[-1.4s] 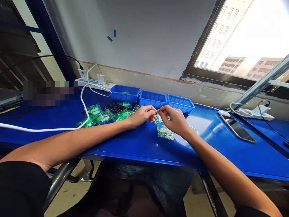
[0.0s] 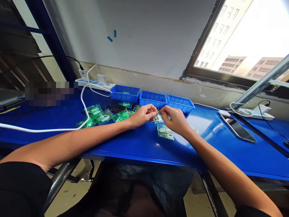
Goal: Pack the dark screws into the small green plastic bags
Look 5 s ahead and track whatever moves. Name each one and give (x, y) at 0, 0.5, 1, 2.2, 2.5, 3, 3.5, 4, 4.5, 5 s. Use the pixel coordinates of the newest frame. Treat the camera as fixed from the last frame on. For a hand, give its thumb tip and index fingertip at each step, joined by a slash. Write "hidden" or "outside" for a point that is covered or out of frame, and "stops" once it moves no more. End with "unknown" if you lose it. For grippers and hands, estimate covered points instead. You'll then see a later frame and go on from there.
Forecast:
small dark screw: (159, 112) (159, 111) (159, 111) (159, 111) (159, 112) (158, 112) (181, 101) (188, 105) (187, 107) (181, 104)
left hand: (159, 113)/(156, 114) (158, 114)/(157, 117) (156, 114)/(157, 118) (159, 114)/(157, 116) (159, 115)/(157, 116) (156, 116)/(156, 114) (157, 123)/(158, 114) (157, 119)/(156, 119) stops
right hand: (162, 113)/(161, 116) (162, 113)/(161, 115) (162, 113)/(160, 116) (162, 114)/(160, 115) (161, 113)/(160, 115) (160, 114)/(158, 115) (183, 102)/(181, 104) (189, 102)/(186, 103) (187, 109)/(186, 110) (182, 106)/(180, 104)

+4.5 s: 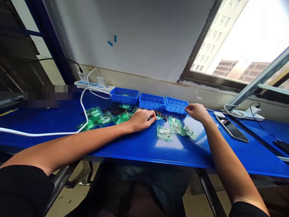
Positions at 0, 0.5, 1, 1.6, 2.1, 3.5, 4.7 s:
small dark screw: (185, 108) (178, 106) hidden hidden hidden hidden hidden
left hand: (155, 119)/(154, 120) (156, 119)/(154, 120) (156, 120)/(154, 121) (156, 121)/(154, 122) (156, 121)/(154, 122) (154, 107)/(152, 111) (154, 106)/(153, 110)
right hand: (185, 111)/(183, 111) (180, 107)/(178, 106) (173, 113)/(170, 114) (175, 116)/(169, 117) (172, 117)/(166, 115) (158, 115)/(156, 113) (156, 113)/(161, 111)

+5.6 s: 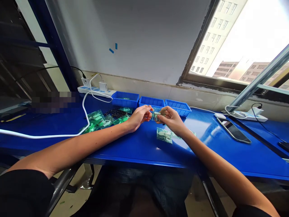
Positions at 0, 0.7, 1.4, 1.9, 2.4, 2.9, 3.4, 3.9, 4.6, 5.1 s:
right hand: (155, 116)/(160, 114) (155, 117)/(160, 114) (155, 117)/(159, 114) (153, 119)/(157, 115) (153, 120)/(157, 117) (154, 118)/(154, 114) (155, 118)/(154, 114) (154, 119)/(154, 115) (157, 114)/(158, 111) (156, 115)/(158, 111)

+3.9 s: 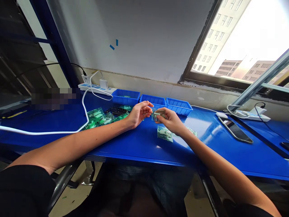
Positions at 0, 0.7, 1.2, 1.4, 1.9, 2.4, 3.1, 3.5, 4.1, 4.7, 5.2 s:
small green plastic bag: (155, 116) (158, 112) (158, 113) (158, 110) (155, 111) (156, 112) stops
left hand: (149, 101)/(152, 107) (152, 105)/(154, 108) (153, 106)/(154, 110) (155, 106)/(154, 112) (151, 109)/(150, 105) (152, 110)/(151, 107) (153, 111)/(153, 108) (153, 110)/(154, 108) (153, 110)/(154, 108) (154, 111)/(155, 110) (154, 107)/(158, 106)
right hand: (155, 117)/(154, 113) (157, 113)/(159, 109) (157, 113)/(158, 109) (159, 111)/(159, 109) (169, 114)/(162, 109) (170, 117)/(164, 111) (170, 119)/(164, 113) (171, 119)/(165, 114) (168, 119)/(164, 112) (159, 115)/(158, 115) (160, 111)/(160, 114)

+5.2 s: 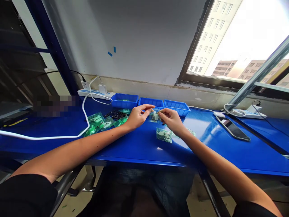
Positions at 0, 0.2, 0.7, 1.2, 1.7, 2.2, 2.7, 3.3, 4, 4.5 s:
small green plastic bag: (154, 116) (154, 117) (153, 118) (155, 120) (155, 122) (159, 121) (160, 121) (161, 121) (161, 122) (161, 124)
left hand: (152, 110)/(156, 108) (154, 111)/(157, 109) (154, 112)/(155, 112) (156, 114)/(157, 112) (155, 115)/(159, 113) (155, 120)/(162, 112) (157, 122)/(163, 111) (157, 123)/(164, 111) (155, 121)/(161, 115) (157, 121)/(154, 120)
right hand: (158, 113)/(158, 116) (158, 114)/(158, 116) (156, 115)/(157, 118) (153, 118)/(155, 117) (153, 117)/(154, 118) (157, 115)/(157, 117) (158, 115)/(158, 117) (159, 114)/(159, 114) (159, 115)/(160, 116) (158, 117)/(158, 119)

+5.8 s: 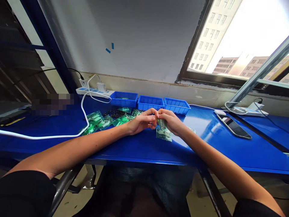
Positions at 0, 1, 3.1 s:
left hand: (156, 120)/(157, 117) (155, 114)/(157, 113) (134, 114)/(139, 101)
right hand: (158, 116)/(157, 118) (158, 112)/(158, 114) (151, 113)/(146, 115)

